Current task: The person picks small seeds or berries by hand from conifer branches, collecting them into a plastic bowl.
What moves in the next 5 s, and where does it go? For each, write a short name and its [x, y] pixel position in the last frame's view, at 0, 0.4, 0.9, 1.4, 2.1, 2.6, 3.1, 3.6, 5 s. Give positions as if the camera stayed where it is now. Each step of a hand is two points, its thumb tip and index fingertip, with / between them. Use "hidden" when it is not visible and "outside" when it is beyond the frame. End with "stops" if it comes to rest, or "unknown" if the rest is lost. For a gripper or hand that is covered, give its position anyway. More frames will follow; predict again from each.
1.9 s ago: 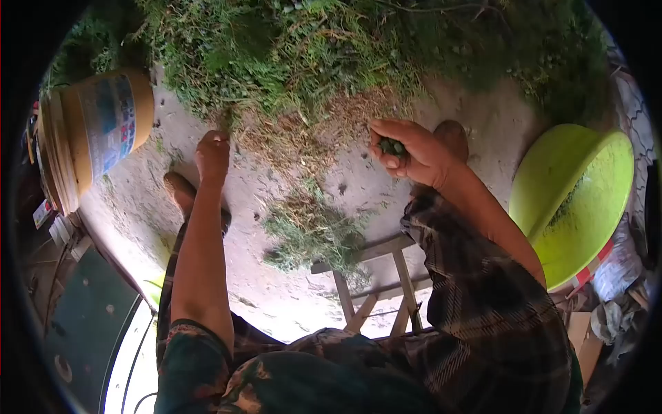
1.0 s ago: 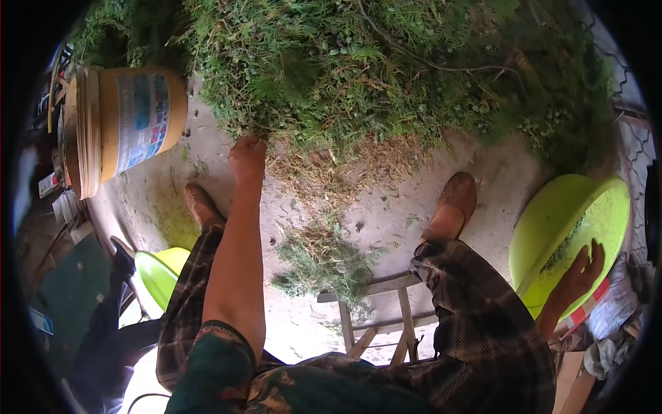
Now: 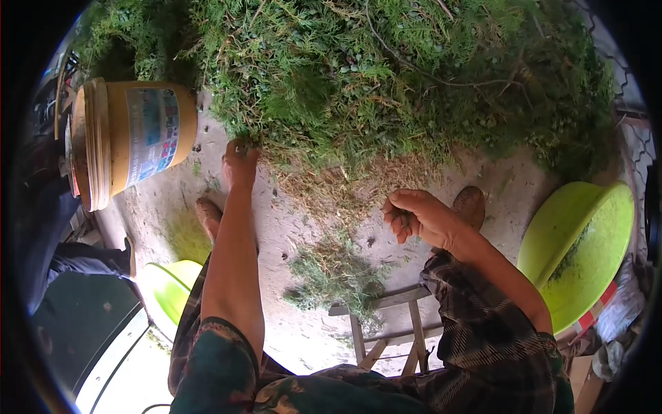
handful of green conifer berries: [402, 218] [405, 218] [403, 214] [395, 215] [416, 217] [407, 216] stops
left hand: [250, 145]/[238, 141] [252, 162]/[251, 163] [259, 190]/[257, 188] [332, 207]/[335, 199] [303, 231]/[311, 227] [285, 187]/[285, 182] [268, 155]/[263, 153] [310, 184]/[323, 167] [271, 173]/[282, 163]
right hand: [396, 193]/[389, 210] [398, 194]/[392, 208] [399, 191]/[391, 206] [388, 193]/[375, 201] [405, 189]/[387, 205] [397, 192]/[387, 206] [395, 201]/[389, 216] [394, 198]/[385, 211] [398, 191]/[394, 207]

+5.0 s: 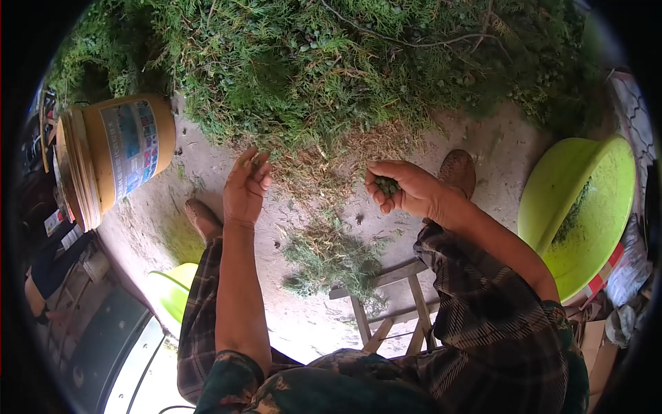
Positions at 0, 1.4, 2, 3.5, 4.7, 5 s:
left hand: [246, 163]/[256, 152] [343, 182]/[346, 178] [342, 155]/[338, 149] [321, 162]/[316, 158] [290, 170]/[299, 160] [364, 191]/[369, 179]
right hand: [374, 162]/[373, 180] [359, 173]/[357, 177] [380, 163]/[373, 179] [384, 160]/[376, 174] [380, 165]/[370, 178] [377, 162]/[365, 176]

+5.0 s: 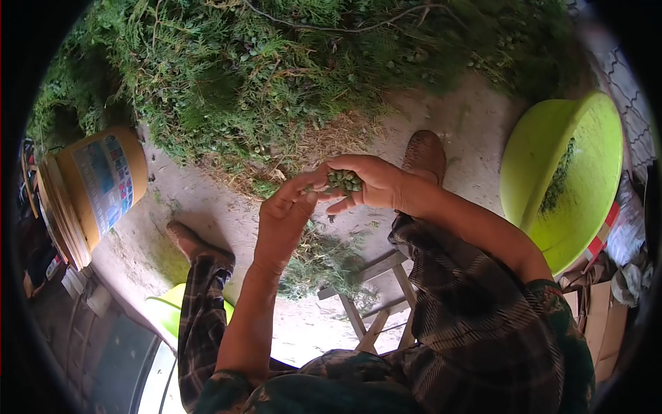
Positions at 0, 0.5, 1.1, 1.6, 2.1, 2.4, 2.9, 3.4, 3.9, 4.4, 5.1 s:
handful of green conifer berries: [343, 182] [343, 177] [344, 169] [345, 153] [349, 178] [343, 184] [495, 163] hidden hidden hidden hidden
left hand: [316, 192]/[322, 178] [316, 190]/[316, 179] [302, 181]/[302, 172] [340, 177]/[336, 168] [325, 165]/[326, 168] [319, 168]/[318, 170] [267, 182]/[271, 177] [255, 159]/[251, 155] [332, 190]/[331, 185] [263, 163]/[259, 158] [243, 160]/[234, 153]
right hand: [331, 159]/[322, 175] [336, 150]/[320, 173] [339, 142]/[320, 160] [350, 123]/[333, 132] [339, 151]/[328, 167] [331, 166]/[326, 174] [498, 125]/[473, 126] [499, 172]/[494, 155] [334, 156]/[322, 182] [346, 154]/[345, 173] [344, 160]/[339, 176]

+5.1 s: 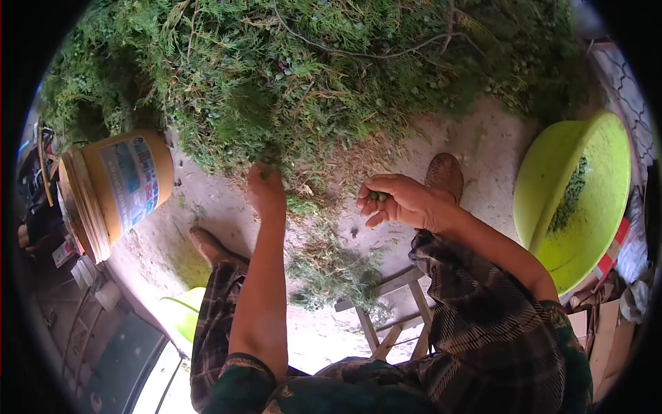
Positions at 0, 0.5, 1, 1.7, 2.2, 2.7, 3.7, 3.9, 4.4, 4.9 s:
handful of green conifer berries: [379, 196] [377, 197] [379, 198] [379, 198] [379, 199] [381, 198] [380, 198] [380, 198] [376, 199] [364, 176]
left hand: [272, 173]/[264, 166] [261, 195]/[265, 198] [275, 186]/[270, 182] [270, 199]/[265, 199] [259, 197]/[257, 196] [264, 185]/[262, 184] [264, 171]/[261, 168] [268, 172]/[261, 168] [262, 184]/[265, 174] [343, 191]/[350, 198]
right hand: [371, 180]/[365, 194] [369, 180]/[364, 195] [371, 179]/[365, 194] [371, 179]/[365, 194] [372, 179]/[366, 193] [374, 178]/[367, 193] [374, 180]/[368, 194] [373, 180]/[367, 193] [366, 181]/[362, 194] [343, 185]/[340, 181]

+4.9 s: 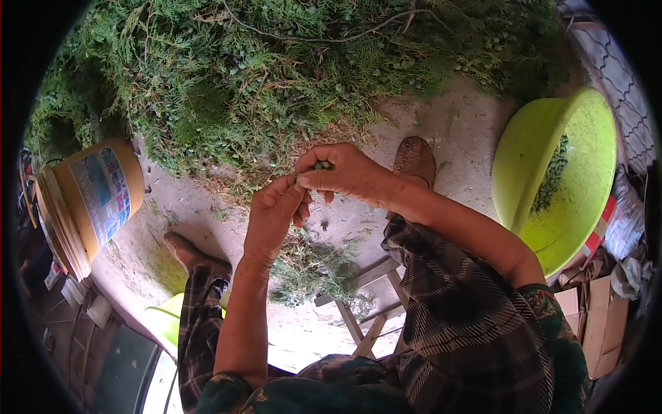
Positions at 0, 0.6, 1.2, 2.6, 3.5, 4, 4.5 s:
handful of green conifer berries: [323, 167] [337, 172] [345, 186] [346, 188] [333, 201] [336, 199] [339, 198]
left hand: [301, 185]/[310, 192] [272, 167]/[298, 160] [265, 166]/[261, 161] [237, 163]/[233, 159] [306, 203]/[303, 200] [299, 202]/[297, 202] [208, 177]/[204, 180]
right hand: [300, 179]/[299, 174] [330, 155]/[325, 162] [327, 164]/[329, 181] [329, 168]/[329, 184] [309, 186]/[316, 196] [307, 200]/[310, 204] [316, 179]/[327, 195]

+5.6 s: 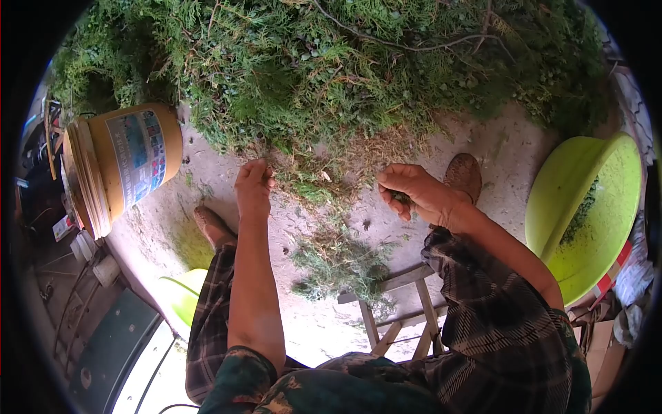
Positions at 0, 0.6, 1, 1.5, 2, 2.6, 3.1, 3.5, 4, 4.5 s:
handful of green conifer berries: [399, 198] [393, 193] [400, 193] [399, 193] [386, 199] [399, 204] [404, 205] [412, 204] [417, 214] hidden
small green conifer sprig: hidden hidden [285, 130] [281, 161] [352, 185] [358, 181] [367, 183] [356, 186] [340, 186] [332, 204]
left hand: [257, 162]/[259, 158] [360, 191]/[365, 184] [291, 133]/[283, 127] [279, 160]/[281, 155] [349, 185]/[352, 179] [370, 189]/[373, 185] [370, 185]/[371, 190] [365, 186]/[367, 196] [350, 185]/[354, 190] [348, 204]/[348, 200]
right hand: [382, 174]/[385, 190] [385, 170]/[373, 183] [388, 171]/[382, 185] [384, 167]/[382, 188] [371, 176]/[363, 178] [378, 181]/[382, 197] [384, 182]/[387, 202] [396, 181]/[386, 194] [397, 201]/[391, 210] [622, 209]/[621, 204]

